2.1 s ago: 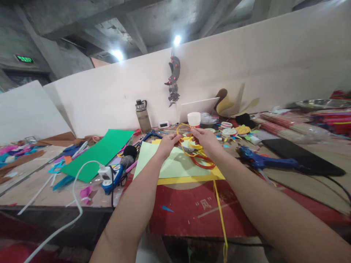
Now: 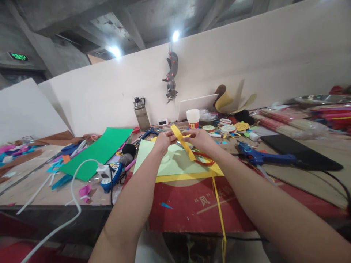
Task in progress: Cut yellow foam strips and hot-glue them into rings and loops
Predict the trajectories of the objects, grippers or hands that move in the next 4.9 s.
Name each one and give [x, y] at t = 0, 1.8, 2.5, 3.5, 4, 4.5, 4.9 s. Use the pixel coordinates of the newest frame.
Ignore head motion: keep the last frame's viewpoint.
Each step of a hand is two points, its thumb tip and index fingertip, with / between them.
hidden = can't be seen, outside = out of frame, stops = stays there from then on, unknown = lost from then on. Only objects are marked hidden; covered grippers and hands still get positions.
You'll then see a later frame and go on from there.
yellow foam strip: [180, 137] [187, 132] [191, 130] [188, 131] [188, 131] [190, 130] [186, 132]
left hand: [180, 135]/[180, 133] [184, 134]/[184, 131] [189, 132]/[188, 132] [184, 132]/[185, 131] [185, 132]/[186, 133] [188, 130]/[185, 133] [185, 130]/[183, 134]
right hand: [183, 139]/[181, 136] [185, 131]/[187, 132] [187, 128]/[188, 130] [184, 129]/[187, 130] [185, 130]/[188, 131] unknown

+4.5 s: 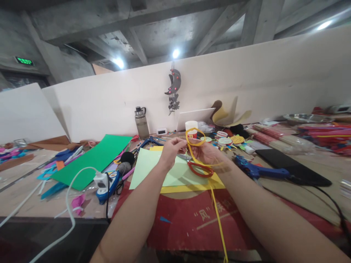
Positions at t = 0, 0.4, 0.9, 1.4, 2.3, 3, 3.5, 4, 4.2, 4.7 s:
yellow foam strip: [191, 141] [187, 143] [182, 138] [183, 138] [182, 137] [183, 136] [183, 136] [181, 134] [180, 134] [167, 135]
left hand: [189, 141]/[186, 144] [185, 141]/[183, 145] [181, 140]/[178, 143] [183, 138]/[182, 142] [182, 138]/[182, 142] [181, 138]/[181, 141] [182, 140]/[183, 141] [182, 140]/[183, 144] [181, 140]/[182, 142] [175, 140]/[176, 138]

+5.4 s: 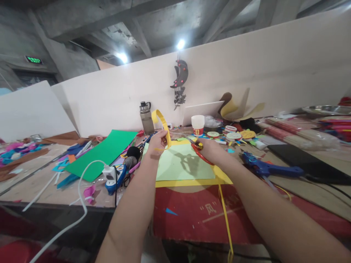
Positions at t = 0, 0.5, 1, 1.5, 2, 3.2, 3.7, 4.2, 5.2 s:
yellow foam strip: [161, 121] [169, 126] [178, 128] [184, 129] [195, 135] [202, 133] stops
red-handled scissors: [199, 150] [196, 139] [201, 136] [209, 132] [223, 125] [241, 120] [246, 120] stops
left hand: [168, 131]/[169, 130] [169, 133]/[168, 132] [177, 140]/[176, 139] [181, 142]/[177, 136] [190, 143]/[187, 145] [193, 144]/[190, 142] [188, 138]/[185, 138] [189, 139]/[187, 137] [184, 137]/[183, 137]
right hand: [196, 149]/[196, 145] [189, 146]/[187, 133] [187, 140]/[193, 129] [193, 135]/[198, 125] [204, 127]/[214, 118] [217, 122]/[233, 112] [221, 121]/[238, 111] [221, 120]/[239, 112] [220, 120]/[240, 110]

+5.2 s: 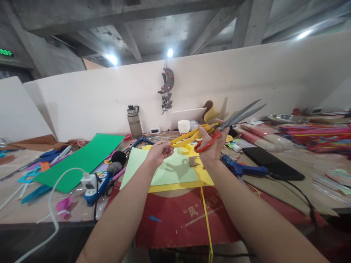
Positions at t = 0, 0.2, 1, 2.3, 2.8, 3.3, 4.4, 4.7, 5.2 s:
yellow foam strip: [185, 137] [185, 137] [182, 134] hidden [158, 140] [159, 146] [148, 164] [154, 155] [162, 148]
red-handled scissors: [222, 128] [223, 128] hidden [200, 133] [179, 152] [178, 153] [177, 161] [180, 162] [182, 164]
left hand: [171, 143]/[170, 142] [172, 143]/[171, 143] [166, 137]/[165, 137] unknown

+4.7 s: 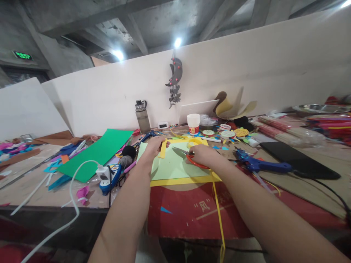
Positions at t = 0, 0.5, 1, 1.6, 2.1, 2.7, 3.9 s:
yellow foam strip: [163, 149] [171, 142] [188, 134] [187, 135] [184, 138] [187, 140] [188, 131]
left hand: [166, 140]/[167, 140] [166, 133]/[167, 136] [174, 127]/[177, 128] [174, 125]/[179, 124] [179, 129]/[180, 134] [185, 142]/[186, 142] [183, 138]/[185, 137]
right hand: [187, 160]/[190, 156] [173, 151]/[168, 139] [183, 137]/[180, 137] [187, 133]/[186, 135] [193, 129]/[193, 133] [189, 139]/[192, 143] [194, 127]/[184, 121]

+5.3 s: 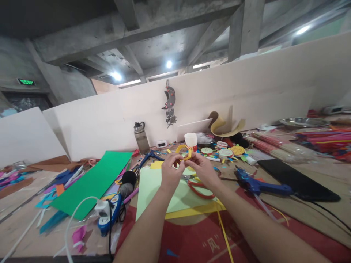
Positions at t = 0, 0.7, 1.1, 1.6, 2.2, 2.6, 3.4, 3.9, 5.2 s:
yellow foam strip: [184, 151] [184, 152] [184, 153] [185, 152] [184, 153] [183, 153] [189, 165] stops
left hand: [182, 161]/[184, 159] [183, 161]/[185, 160] [187, 160]/[178, 148] [185, 159]/[175, 150] [186, 160]/[185, 161] [184, 159]/[183, 158] [191, 172]/[190, 173] [188, 172]/[190, 173] [186, 173]/[187, 174]
right hand: [185, 161]/[185, 158] [186, 160]/[189, 165] [187, 160]/[188, 163] [188, 159]/[190, 162] [187, 160]/[189, 162] [184, 161]/[185, 160] [192, 161]/[185, 159] [191, 161]/[187, 165] [193, 161]/[187, 161]

